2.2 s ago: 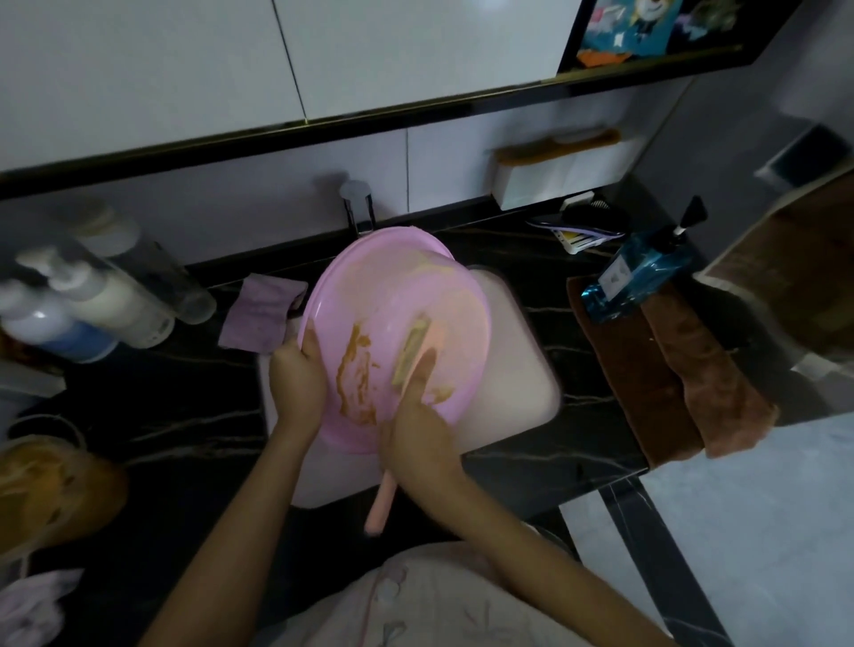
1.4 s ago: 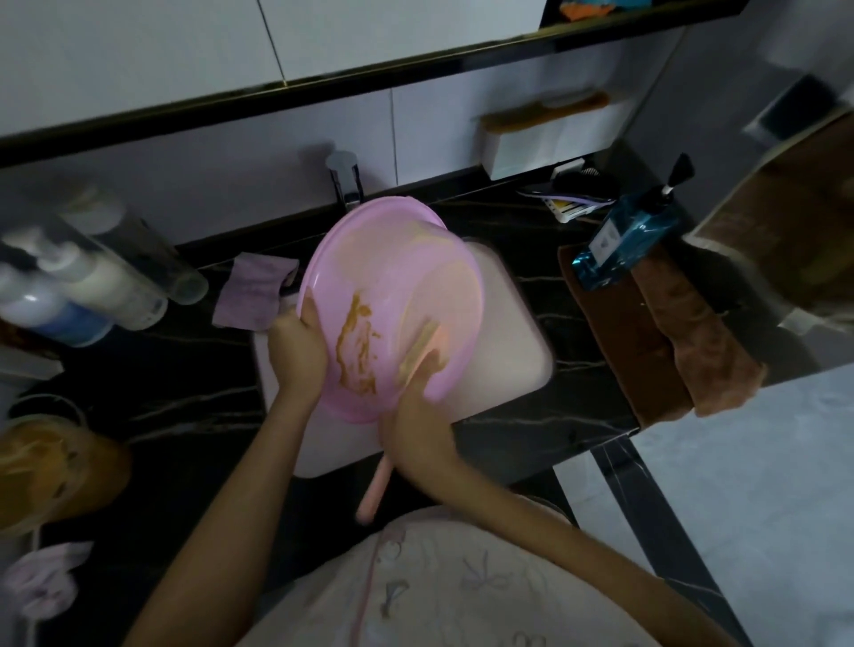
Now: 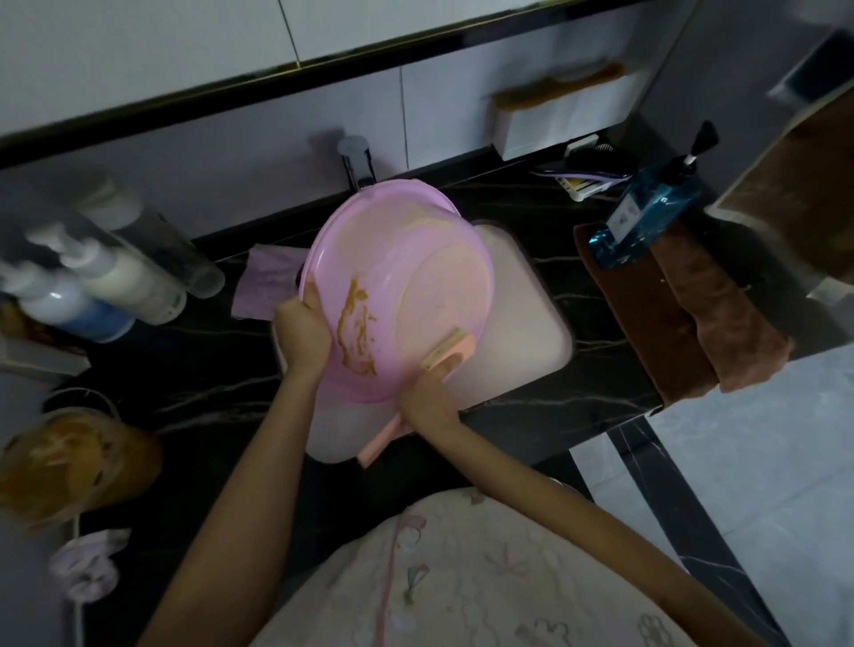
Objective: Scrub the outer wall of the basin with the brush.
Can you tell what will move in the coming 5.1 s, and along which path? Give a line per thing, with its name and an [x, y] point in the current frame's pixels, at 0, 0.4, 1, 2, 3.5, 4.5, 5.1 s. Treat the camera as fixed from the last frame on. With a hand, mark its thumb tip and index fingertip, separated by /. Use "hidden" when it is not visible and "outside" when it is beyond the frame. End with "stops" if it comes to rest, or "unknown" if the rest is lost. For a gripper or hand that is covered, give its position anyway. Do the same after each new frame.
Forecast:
peach long-handled scrub brush: [422, 387] [388, 426] [383, 420] [435, 356] [483, 346] [510, 257] [493, 235]
left hand: [303, 278]/[321, 314] [299, 290]/[314, 328] [299, 290]/[314, 329] [306, 284]/[317, 324] [323, 295]/[339, 334] [324, 297]/[331, 280] [331, 239]/[337, 274]
right hand: [399, 383]/[460, 358] [372, 418]/[431, 384] [361, 414]/[408, 387] [426, 365]/[429, 357] [461, 336]/[510, 299] [487, 227]/[483, 192] [475, 215]/[466, 183]

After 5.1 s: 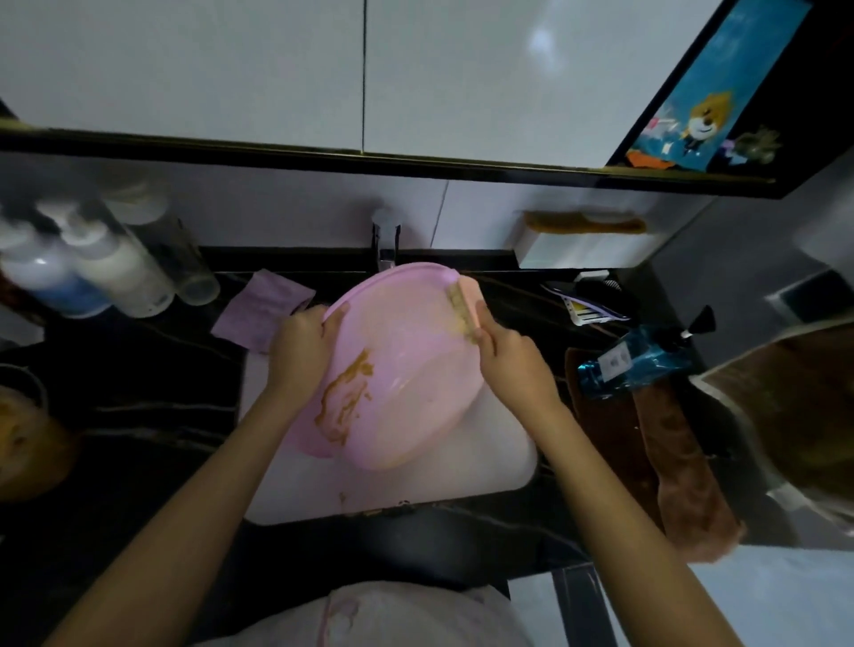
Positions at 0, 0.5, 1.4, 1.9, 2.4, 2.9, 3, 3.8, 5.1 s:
pink plastic basin: [391, 364] [383, 367] [379, 368] [395, 374] [400, 374] [413, 384] [410, 378] [400, 364] [387, 369]
peach long-handled scrub brush: [491, 347] [447, 385] [439, 335] [457, 362] [457, 391] [494, 352] [467, 363] [431, 377] [448, 369]
left hand: [336, 302]/[330, 336] [323, 304]/[316, 337] [330, 314]/[323, 344] [364, 315]/[349, 343] [371, 322]/[356, 344] [378, 340]/[369, 356] [379, 335]/[372, 344] [367, 342]/[363, 354] [347, 325]/[326, 359]
right hand: [480, 324]/[480, 291] [438, 394]/[449, 349] [425, 336]/[430, 288] [440, 345]/[451, 305] [437, 379]/[446, 330] [483, 329]/[498, 333] [458, 332]/[480, 328] [420, 366]/[461, 319] [438, 372]/[439, 324]

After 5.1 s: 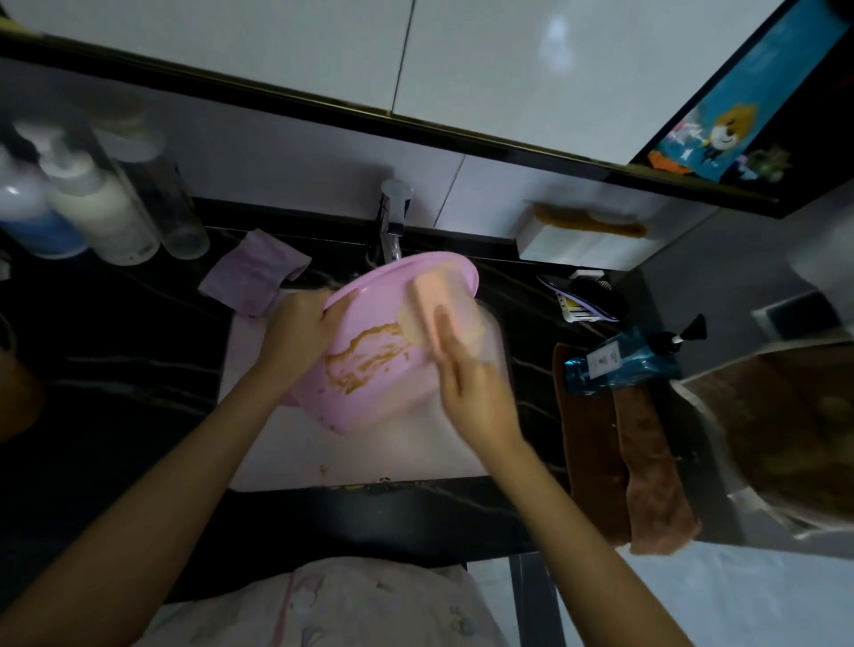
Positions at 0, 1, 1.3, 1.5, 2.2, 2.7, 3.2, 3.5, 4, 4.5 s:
pink plastic basin: [387, 340] [392, 337] [391, 337] [394, 336] [400, 351] [416, 359] [428, 373] [431, 360] [415, 371] [392, 347]
peach long-handled scrub brush: [450, 347] [476, 354] [470, 354] [412, 395] [454, 396] [446, 381] [499, 352] [462, 385] [517, 351] [436, 362]
left hand: [350, 291]/[326, 323] [354, 287]/[330, 320] [353, 287]/[333, 321] [360, 287]/[339, 321] [375, 294]/[356, 331] [396, 346]/[389, 365] [407, 353]/[395, 371] [412, 338]/[400, 353] [369, 348]/[360, 364] [358, 321]/[345, 344]
right hand: [440, 348]/[445, 301] [470, 348]/[494, 316] [463, 357]/[480, 318] [402, 408]/[419, 360] [443, 389]/[475, 336] [427, 373]/[474, 326] [484, 348]/[508, 337] [445, 369]/[485, 338] [493, 307]/[488, 333] [425, 349]/[434, 307]

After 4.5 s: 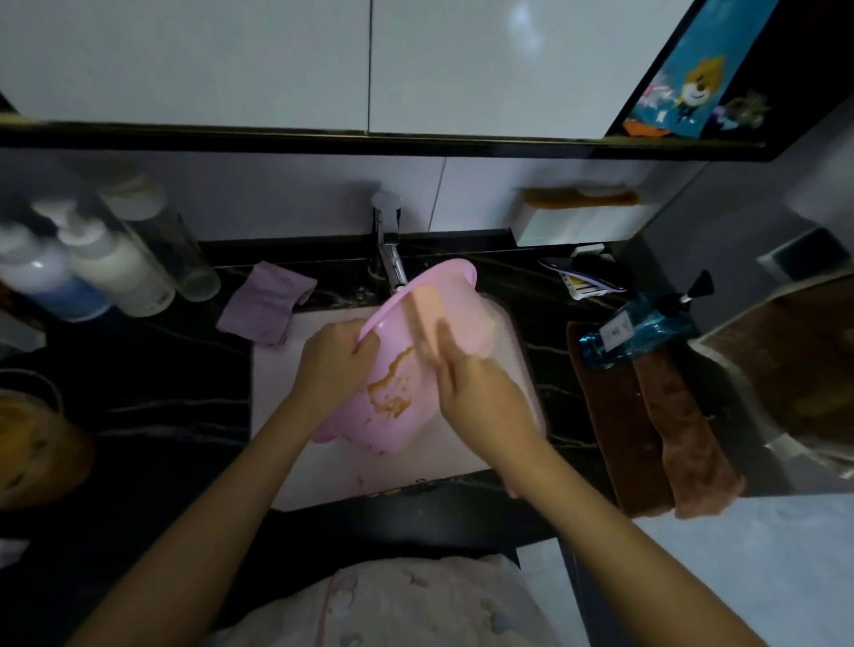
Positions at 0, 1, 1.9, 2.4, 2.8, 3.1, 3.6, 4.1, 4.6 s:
pink plastic basin: [406, 355] [397, 355] [398, 347] [400, 347] [412, 357] [421, 360] [433, 365] [446, 372] [436, 363]
peach long-handled scrub brush: [450, 363] [437, 362] [497, 348] [437, 383] [452, 355] [474, 343] [488, 372] [486, 373] [466, 420]
left hand: [369, 335]/[361, 359] [355, 313]/[342, 350] [353, 304]/[339, 343] [349, 303]/[337, 342] [375, 325]/[382, 329] [385, 326]/[393, 329] [404, 330]/[404, 341] [427, 331]/[424, 338] [416, 318]/[411, 330]
right hand: [437, 352]/[439, 311] [441, 368]/[425, 324] [493, 355]/[496, 332] [441, 387]/[447, 348] [449, 363]/[455, 314] [467, 343]/[469, 300] [489, 378]/[486, 334] [475, 364]/[496, 325] [467, 446]/[483, 392]

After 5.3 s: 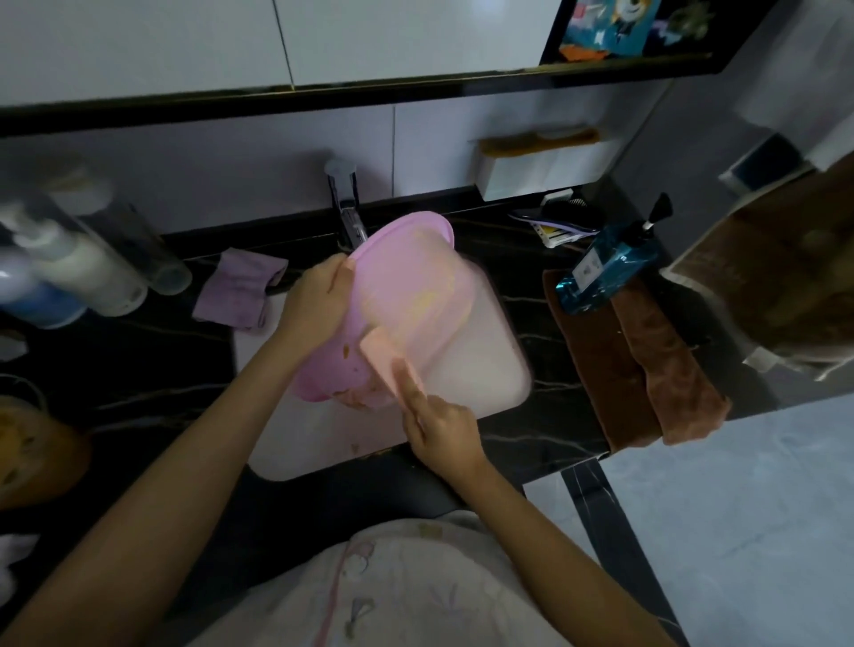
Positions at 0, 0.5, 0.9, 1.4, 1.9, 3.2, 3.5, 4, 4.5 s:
pink plastic basin: [391, 307] [395, 301] [370, 322] [371, 316] [370, 314] [378, 309] [375, 308] [396, 319] [402, 320]
peach long-handled scrub brush: [404, 384] [444, 315] [401, 333] [452, 292] [467, 328] [460, 298] [436, 287] [485, 306] [431, 327]
left hand: [349, 259]/[350, 283] [303, 333]/[303, 352] [316, 291]/[317, 312] [325, 272]/[325, 286] [327, 266]/[324, 285] [339, 259]/[332, 286] [341, 263]/[338, 285] [366, 282]/[366, 287] [381, 291]/[379, 304]
right hand: [407, 401]/[406, 350] [448, 326]/[453, 279] [405, 345]/[400, 292] [450, 293]/[456, 251] [451, 309]/[439, 289] [448, 296]/[457, 251] [429, 288]/[437, 243] [471, 285]/[478, 290] [418, 298]/[430, 289]

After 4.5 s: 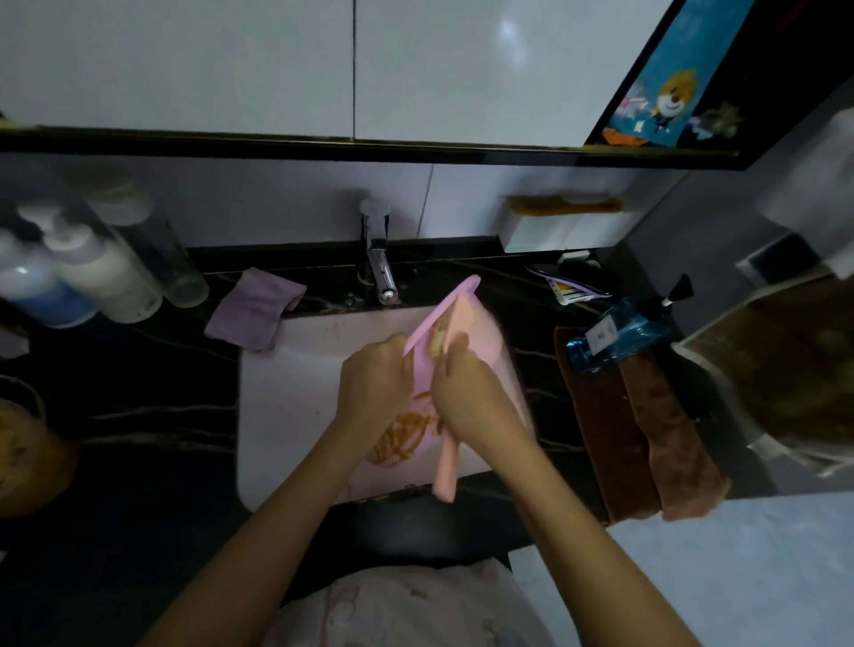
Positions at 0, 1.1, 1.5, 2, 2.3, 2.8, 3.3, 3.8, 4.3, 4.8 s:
pink plastic basin: [423, 368] [432, 367] [411, 356] [404, 355] [397, 348] [395, 355] [393, 343] [370, 368] [384, 369] [382, 364]
peach long-handled scrub brush: [452, 380] [473, 369] [512, 332] [486, 329] [471, 346] [445, 380] [453, 355] [470, 346] [464, 342] [492, 366]
left hand: [407, 337]/[402, 349] [415, 330]/[407, 344] [375, 319]/[368, 333] [373, 307]/[366, 321] [365, 298]/[354, 323] [356, 303]/[348, 327] [326, 343]/[325, 352] [304, 339]/[308, 376] [340, 335]/[333, 366] [338, 329]/[327, 364]
right hand: [445, 351]/[455, 341] [461, 347]/[487, 308] [504, 319]/[494, 301] [479, 323]/[481, 285] [472, 355]/[477, 313] [440, 390]/[453, 348] [452, 370]/[463, 330] [464, 335]/[469, 302] [457, 348]/[447, 308] [495, 376]/[481, 341]

